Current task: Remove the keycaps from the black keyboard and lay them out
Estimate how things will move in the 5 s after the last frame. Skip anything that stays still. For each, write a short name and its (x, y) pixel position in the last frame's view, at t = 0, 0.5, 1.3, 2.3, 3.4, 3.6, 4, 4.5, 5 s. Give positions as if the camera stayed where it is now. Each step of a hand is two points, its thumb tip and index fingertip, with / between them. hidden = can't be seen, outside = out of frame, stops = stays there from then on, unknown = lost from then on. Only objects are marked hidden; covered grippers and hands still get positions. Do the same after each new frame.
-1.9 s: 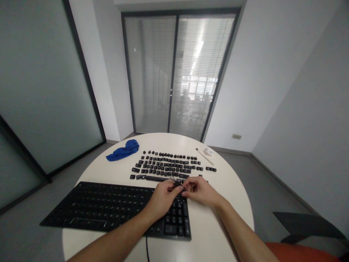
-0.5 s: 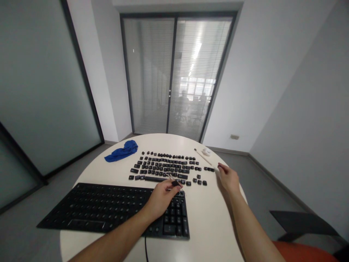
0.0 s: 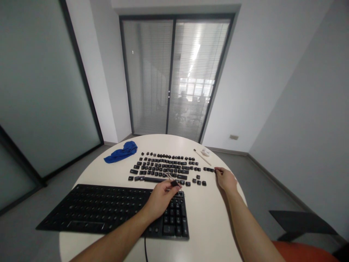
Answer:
wire keycap puller: (174, 183) (172, 182) (165, 189) (163, 194) (165, 191) (166, 192) (160, 187) stops
black keycap: hidden hidden hidden hidden hidden hidden (168, 196) (171, 187) (172, 186)
left hand: (180, 185)/(182, 187) (176, 186)/(176, 192) (167, 197)/(164, 201) (166, 201)/(168, 200) (169, 194)/(168, 201) (169, 196)/(170, 201) (166, 189)/(165, 199) (167, 186)/(164, 196) (168, 186)/(170, 193)
right hand: (217, 170)/(215, 169) (206, 165)/(204, 164) (179, 198)/(174, 200) (173, 197)/(171, 197) (172, 208)/(174, 206) (170, 208)/(172, 207) (168, 203)/(165, 198) (167, 193)/(170, 186) (167, 192)/(173, 185)

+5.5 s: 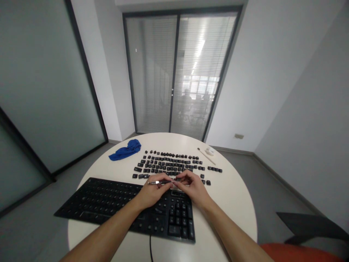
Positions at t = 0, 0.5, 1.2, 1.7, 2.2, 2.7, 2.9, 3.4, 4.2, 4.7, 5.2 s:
wire keycap puller: (163, 182) (164, 181) (165, 183) (165, 183) (165, 183) (166, 180) (169, 184) (170, 186) (172, 186) (175, 189) (176, 190)
black keycap: (178, 180) (179, 179) (194, 166) (210, 169) (211, 172) stops
left hand: (171, 183)/(173, 184) (172, 182)/(175, 183) (173, 185)/(175, 187) (173, 185)/(175, 187) (173, 185)/(174, 187) (172, 185)/(172, 185) (173, 189)/(173, 191) (174, 192)/(173, 193) (175, 192)/(173, 194) (177, 195)/(174, 197) (178, 194)/(175, 198)
right hand: (174, 183)/(177, 179) (175, 183)/(175, 177) (194, 167)/(192, 162) (209, 169)/(209, 165) (214, 175)/(210, 169) (214, 175)/(209, 169) (211, 170)/(209, 167) (189, 212)/(189, 202) (184, 207)/(179, 196) (184, 208)/(179, 196) (181, 207)/(180, 200)

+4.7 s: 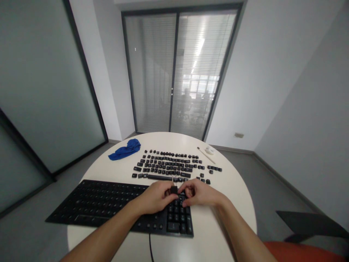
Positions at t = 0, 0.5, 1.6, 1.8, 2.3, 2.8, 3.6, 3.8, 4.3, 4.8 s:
wire keycap puller: (174, 189) (175, 190) (175, 187) (173, 183) (170, 178) (169, 178) (166, 174) stops
black keycap: hidden hidden hidden hidden (176, 190) (176, 186) (175, 186) (176, 186) (179, 182) (191, 171)
left hand: (176, 195)/(173, 197) (177, 194)/(174, 198) (178, 191)/(177, 197) (177, 186)/(175, 192) (176, 181)/(175, 186) (175, 182)/(174, 184) (173, 177)/(172, 179) stops
right hand: (183, 208)/(178, 196) (180, 207)/(179, 200) (175, 203)/(176, 200) (175, 198)/(176, 197) (174, 196)/(175, 190) (172, 192)/(176, 186) (178, 187)/(173, 183) (179, 188)/(173, 183) (180, 186)/(177, 180) (188, 173)/(189, 169)

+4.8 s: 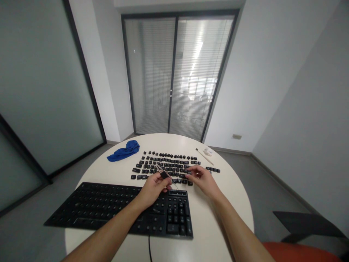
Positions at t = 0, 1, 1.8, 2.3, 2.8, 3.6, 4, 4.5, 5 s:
wire keycap puller: (164, 175) (167, 178) (168, 184) (171, 187) (173, 187) (176, 197) (176, 194) (173, 189) (171, 184)
black keycap: (189, 172) (216, 173) stops
left hand: (172, 179)/(170, 180) (174, 183)/(173, 182) (175, 187)/(177, 187) (176, 191)/(176, 192) (176, 193)/(173, 196) (179, 204)/(175, 205) (177, 197)/(172, 201) (176, 191)/(175, 195) (175, 186)/(173, 190)
right hand: (186, 175)/(187, 171) (215, 176)/(216, 173) (215, 176)/(215, 172) (190, 199)/(185, 188) (186, 214)/(178, 193) (185, 216)/(176, 197) (180, 216)/(181, 208) (177, 211)/(178, 207) (176, 204)/(175, 200)

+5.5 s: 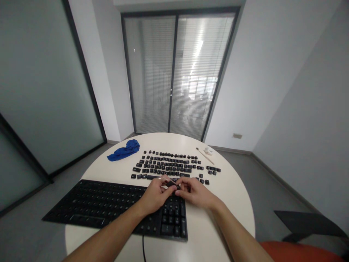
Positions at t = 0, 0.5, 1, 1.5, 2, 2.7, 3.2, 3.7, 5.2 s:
wire keycap puller: (170, 183) (171, 184) (170, 187) (170, 186) (170, 186) (170, 186) (171, 186) (166, 185) (166, 190)
black keycap: (178, 188) (179, 185) (182, 176) (213, 162) (222, 173) (218, 173) stops
left hand: (176, 186)/(174, 187) (176, 186)/(179, 187) (177, 190)/(180, 191) (177, 190)/(179, 190) (177, 190)/(179, 190) (177, 190)/(179, 191) (176, 190)/(177, 190) (170, 190)/(167, 194) (170, 195)/(167, 198)
right hand: (175, 194)/(177, 192) (178, 187)/(176, 189) (184, 179)/(182, 174) (213, 161)/(214, 158) (224, 175)/(222, 170) (220, 175)/(217, 170) (216, 174)/(215, 170) (182, 187)/(178, 186) (171, 212)/(168, 203)

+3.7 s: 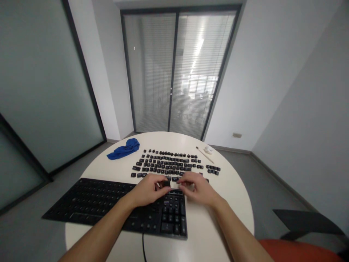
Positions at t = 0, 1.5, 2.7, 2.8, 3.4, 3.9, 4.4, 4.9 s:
black keyboard: (122, 207) (126, 203) stops
black keycap: hidden hidden (170, 185) (171, 184) (184, 173) (209, 171) (210, 175) (210, 174)
left hand: (170, 189)/(167, 192) (170, 193)/(167, 196) (170, 181)/(169, 182) (170, 181)/(171, 183) (170, 182)/(172, 183) (171, 184)/(172, 185) (171, 185)/(172, 186) (172, 186)/(173, 188)
right hand: (182, 186)/(178, 184) (171, 210)/(168, 202) (169, 187)/(169, 186) (170, 187)/(169, 185) (184, 176)/(183, 169) (211, 172)/(208, 167) (212, 178)/(207, 171) (212, 178)/(207, 170)

